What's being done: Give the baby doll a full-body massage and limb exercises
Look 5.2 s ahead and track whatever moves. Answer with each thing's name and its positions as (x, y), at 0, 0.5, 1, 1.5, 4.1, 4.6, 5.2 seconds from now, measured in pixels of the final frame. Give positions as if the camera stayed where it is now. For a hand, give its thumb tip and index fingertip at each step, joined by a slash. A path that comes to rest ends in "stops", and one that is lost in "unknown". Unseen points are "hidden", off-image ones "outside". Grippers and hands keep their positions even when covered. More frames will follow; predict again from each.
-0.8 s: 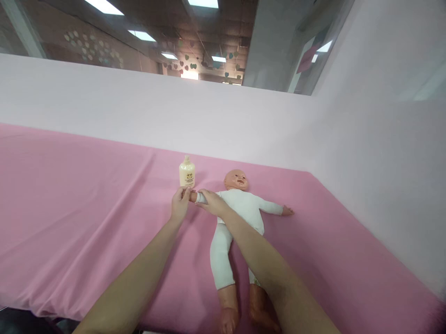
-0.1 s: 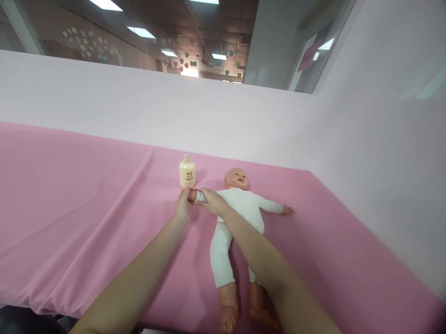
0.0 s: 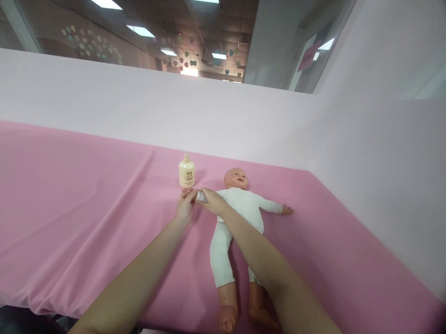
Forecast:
left hand: (196, 188)/(191, 192) (187, 184)/(193, 189) (185, 184)/(184, 188) (177, 189)/(178, 186) unknown
right hand: (195, 202)/(196, 192) (193, 202)/(191, 190) (196, 199)/(188, 195) (217, 222)/(210, 223) (266, 316)/(246, 282) (242, 327)/(238, 275) (270, 325)/(245, 270)

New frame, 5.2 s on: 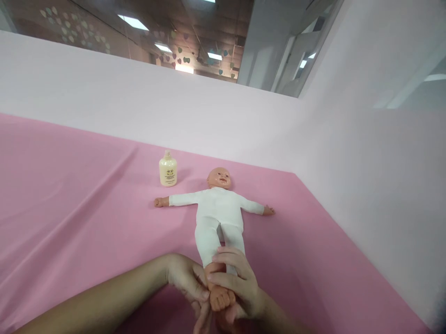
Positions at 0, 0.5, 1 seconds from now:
left hand: (203, 298)/(198, 328) (169, 288)/(187, 324) (196, 291)/(207, 307)
right hand: outside/(209, 274) (209, 325)/(206, 276) (223, 311)/(215, 270)

